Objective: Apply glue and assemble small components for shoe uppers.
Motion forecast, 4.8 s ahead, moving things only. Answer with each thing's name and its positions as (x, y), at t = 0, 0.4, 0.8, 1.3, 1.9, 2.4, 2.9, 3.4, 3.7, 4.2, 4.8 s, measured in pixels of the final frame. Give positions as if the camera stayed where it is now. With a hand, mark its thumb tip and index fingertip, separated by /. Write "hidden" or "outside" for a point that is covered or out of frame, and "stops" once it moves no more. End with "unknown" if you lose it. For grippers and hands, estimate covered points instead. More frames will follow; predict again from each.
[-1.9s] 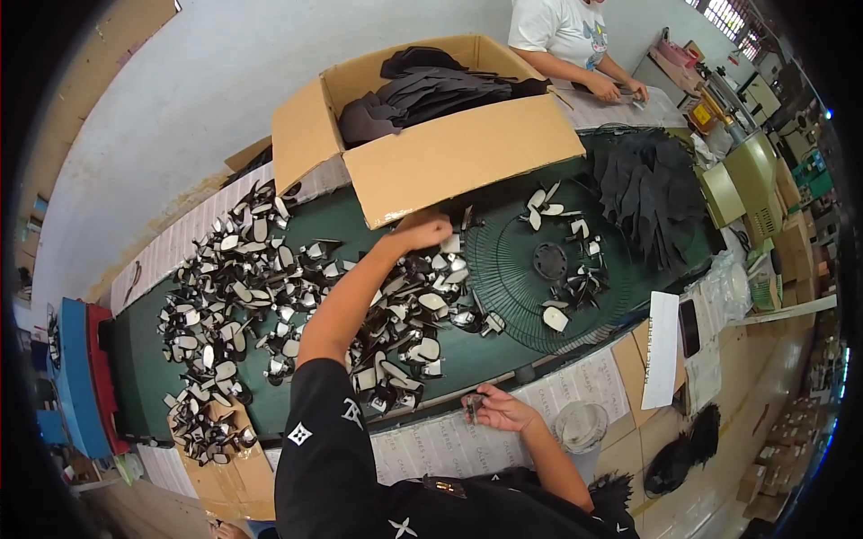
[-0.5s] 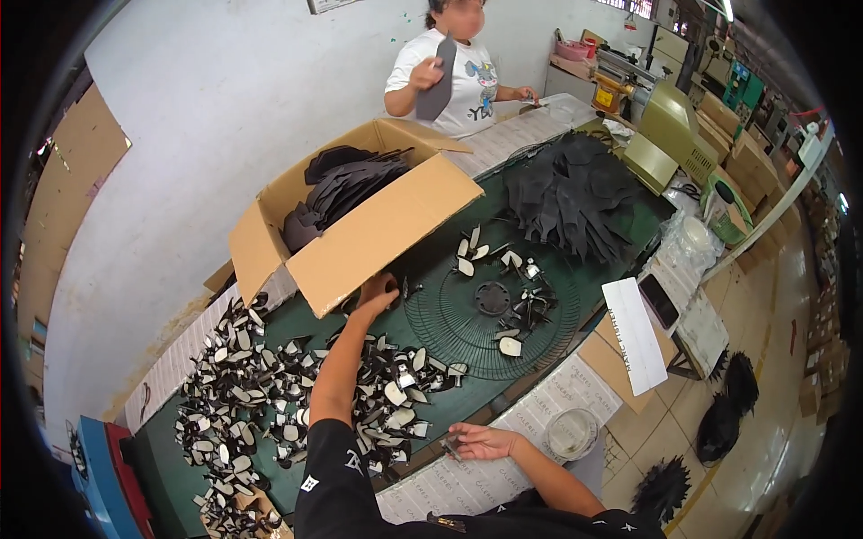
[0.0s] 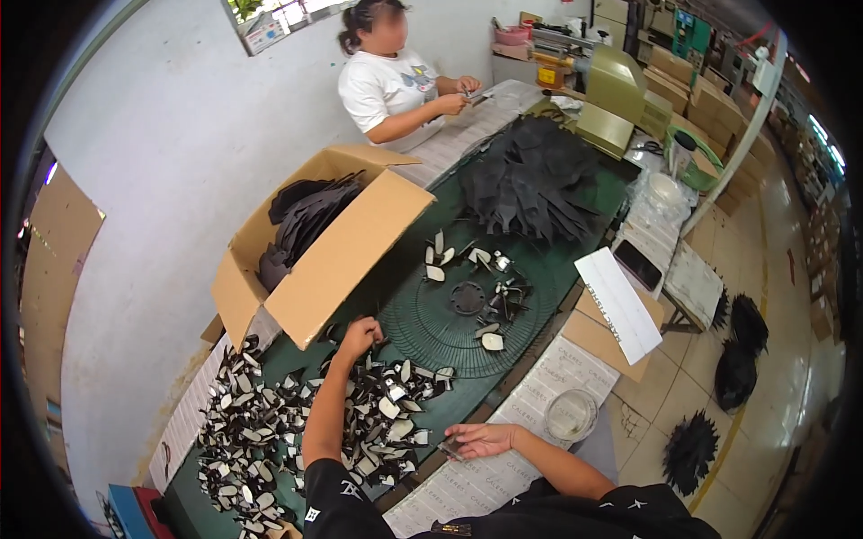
small gray glue applicator: (450, 449) (442, 449) (452, 441) (450, 439) (463, 451) (567, 501) (569, 507) (563, 500) (574, 497) (574, 488) (575, 478)
black and white shoe component: hidden hidden hidden (345, 339) (485, 528) (522, 506) (541, 498) (541, 494) (546, 490) (548, 486) (553, 483)
left hand: (371, 334)/(376, 336) (369, 379)/(371, 381) (339, 339)/(331, 324) (342, 340)/(337, 338) (474, 538)/(476, 522) (514, 517)/(516, 505) (531, 509)/(533, 498) (536, 504)/(535, 497) (540, 501)/(540, 493) (545, 496)/(544, 491) (548, 494)/(547, 491)
right hand: (460, 439)/(445, 436) (454, 439)/(439, 438) (461, 435)/(450, 431) (457, 429)/(448, 425) (478, 444)/(463, 437) (573, 500)/(566, 491) (570, 512)/(571, 507) (567, 505)/(565, 496) (580, 495)/(573, 484) (583, 490)/(579, 482) (578, 487)/(578, 479)

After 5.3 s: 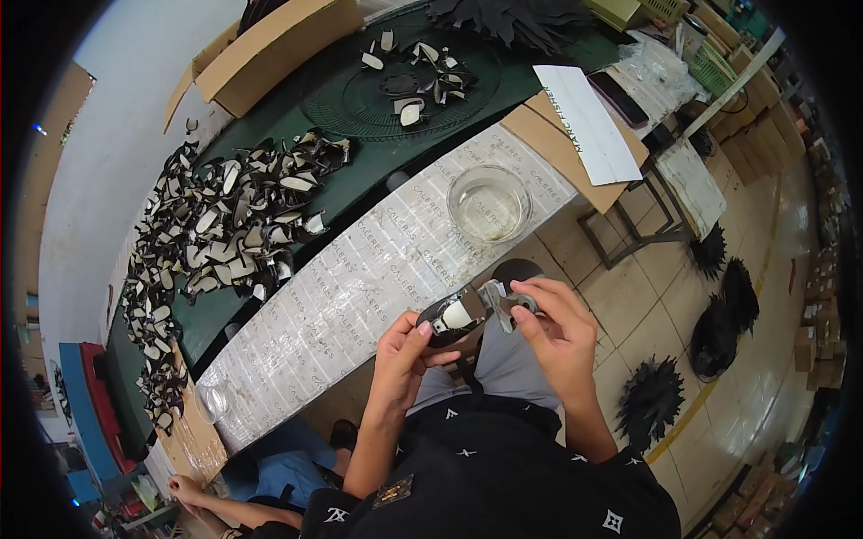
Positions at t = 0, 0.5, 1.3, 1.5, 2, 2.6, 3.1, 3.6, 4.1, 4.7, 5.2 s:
small gray glue applicator: (504, 305) (477, 314) (496, 311) (475, 323) (493, 308) (505, 301) (487, 323) (488, 318) (545, 327) (494, 337) (482, 326)
black and white shoe component: (452, 317) (454, 322) (452, 314) (448, 312) (452, 314) (452, 316) (454, 316) (450, 322) (451, 292) (450, 308) (412, 105)
left hand: (425, 323)/(434, 327) (441, 328)/(440, 330) (425, 320)/(436, 325) (425, 319)/(435, 325) (426, 319)/(437, 323) (428, 320)/(438, 327) (434, 325)/(443, 332) (440, 326)/(447, 331) (436, 310)/(453, 303) (461, 330)/(474, 293) (271, 196)/(244, 193)
right hand: (518, 312)/(519, 284) (486, 331)/(479, 306) (512, 316)/(513, 290) (491, 329)/(489, 302) (497, 327)/(498, 302) (512, 320)/(515, 296) (501, 333)/(501, 310) (506, 315)/(495, 298) (562, 314)/(548, 303) (505, 322)/(495, 314) (501, 319)/(491, 313)

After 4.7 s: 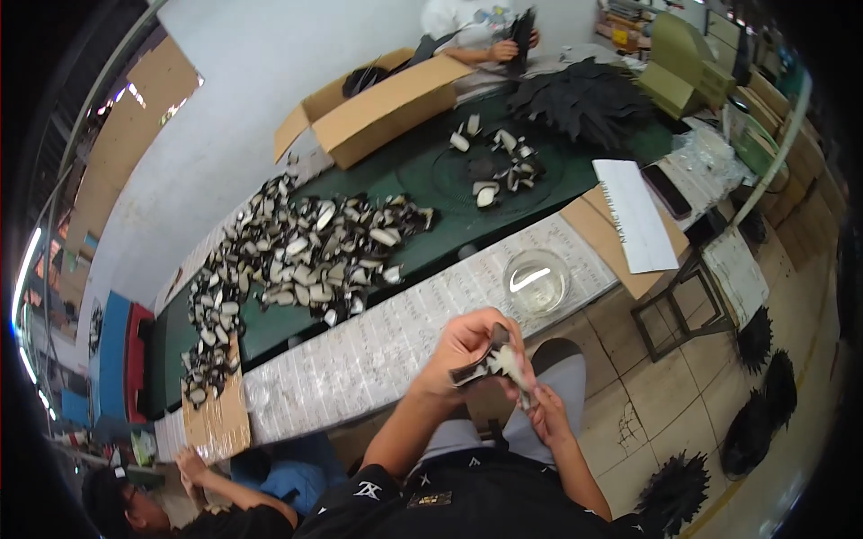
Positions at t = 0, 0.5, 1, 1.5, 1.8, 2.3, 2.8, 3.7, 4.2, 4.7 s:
small gray glue applicator: (527, 402) (519, 390) (514, 387) (515, 387) (515, 387) (515, 389) (540, 380) (515, 376) (526, 381) (521, 366)
black and white shoe component: (491, 361) (488, 187) stops
black and white shoe component: hidden hidden (335, 259) (338, 254) (451, 312) (456, 311) (471, 349) (500, 363) stops
left hand: (488, 353)/(503, 332) (360, 240)/(337, 230) (338, 261)/(337, 258) (334, 254)/(335, 247) (456, 333)/(456, 325) (451, 321)/(445, 305) (462, 357)/(461, 329) (487, 374)/(489, 359) (490, 374)/(493, 361) (493, 378)/(494, 364)
right hand: (539, 390)/(532, 382) (537, 387)/(529, 380) (530, 385)/(522, 379) (531, 386)/(522, 380) (529, 386)/(522, 380) (531, 387)/(524, 380) (556, 379)/(551, 365) (517, 395)/(518, 378) (542, 385)/(539, 367) (526, 386)/(525, 368)

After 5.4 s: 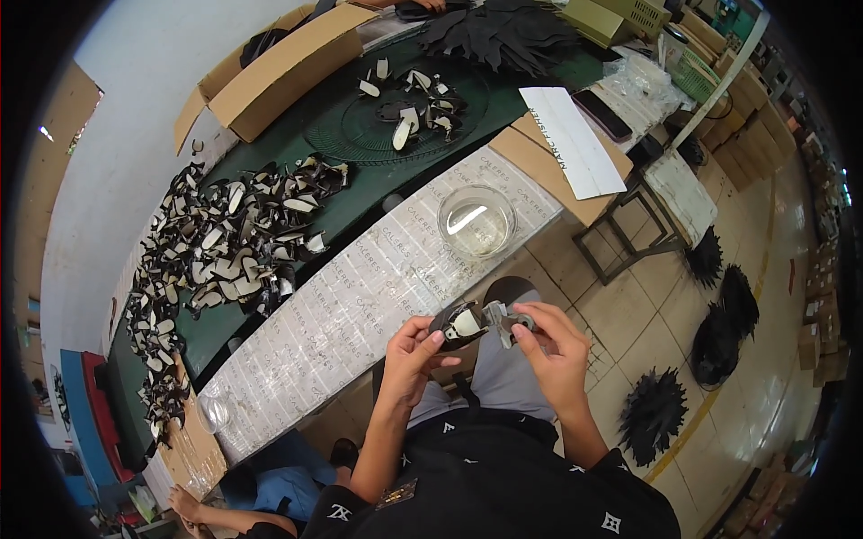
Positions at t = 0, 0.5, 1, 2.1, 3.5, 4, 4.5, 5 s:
small gray glue applicator: (504, 321) (478, 331) (507, 314) (489, 331) (469, 340) (465, 336) (463, 332) (481, 330)
black and white shoe component: (458, 325) (452, 323) (455, 326) (466, 333) (419, 191) hidden hidden hidden
black and white shoe component: hidden hidden hidden hidden hidden hidden (257, 245) (297, 222)
left hand: (440, 335)/(443, 325) (440, 330)/(440, 329) (435, 329)/(438, 330) (455, 345)/(450, 336) (400, 217)/(388, 191) (260, 254)/(247, 246) (263, 250)/(261, 250) (281, 225)/(300, 217)
right hand: (520, 328)/(522, 306) (489, 343)/(488, 319) (517, 329)/(520, 307) (503, 343)/(501, 321) (480, 329)/(473, 324) (476, 328)/(468, 323) (474, 327)/(467, 322) (494, 324)/(484, 317)

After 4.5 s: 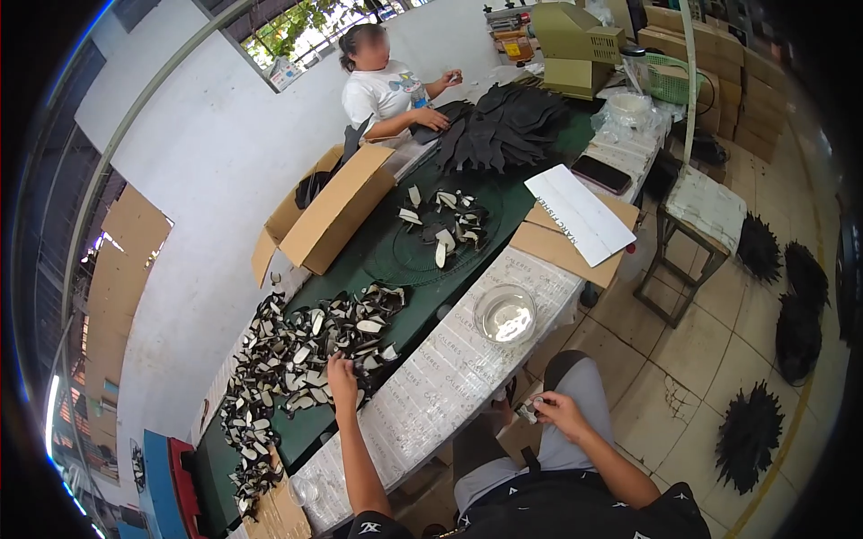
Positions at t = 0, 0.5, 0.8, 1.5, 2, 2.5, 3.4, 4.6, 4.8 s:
small gray glue applicator: (529, 410) (538, 404) (532, 335) (510, 314) (512, 316) (531, 294) (555, 285) (555, 296) (548, 282)
black and white shoe component: (343, 357) (372, 337) (431, 320) (443, 320) stops
left hand: (348, 361)/(346, 361) (359, 340)/(374, 333) (410, 324)/(423, 321) (424, 322)/(437, 314) stops
right hand: (537, 403)/(532, 400) (548, 396)/(540, 392) (547, 340)/(541, 325) (524, 315)/(516, 306) (525, 316)/(517, 307) (541, 290)/(537, 279) (563, 284)/(561, 273) (572, 305)/(557, 297) (566, 292)/(554, 280)

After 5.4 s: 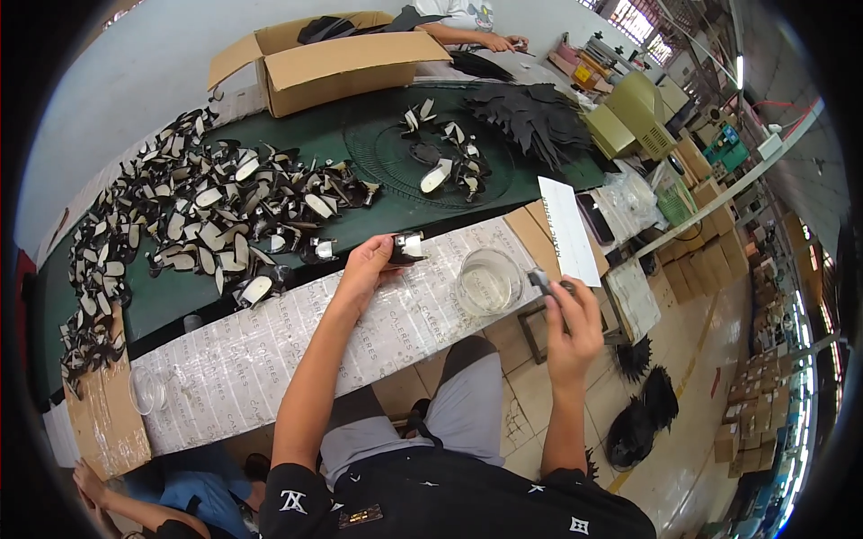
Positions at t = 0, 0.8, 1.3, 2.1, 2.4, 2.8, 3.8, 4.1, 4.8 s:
small gray glue applicator: (542, 282) (537, 333) (467, 383) (476, 388) (485, 380) (470, 374) (483, 377) (467, 379) (506, 372)
black and white shoe component: (406, 249) (421, 310) (432, 370) (439, 370) (440, 373) (440, 373) (439, 370) (439, 369) (443, 375)
left hand: (389, 236)/(403, 240) (404, 310)/(414, 295) (421, 379)/(423, 356) (429, 379)/(431, 357) (430, 379)/(431, 359) (435, 381)/(435, 362) (426, 373)/(432, 362) stops
right hand: (549, 300)/(556, 286) (552, 342)/(560, 325) (469, 400)/(478, 384) (488, 391)/(491, 372) (498, 384)/(502, 366) (474, 390)/(479, 373) (493, 383)/(501, 366) (477, 390)/(481, 371) (513, 381)/(520, 366)

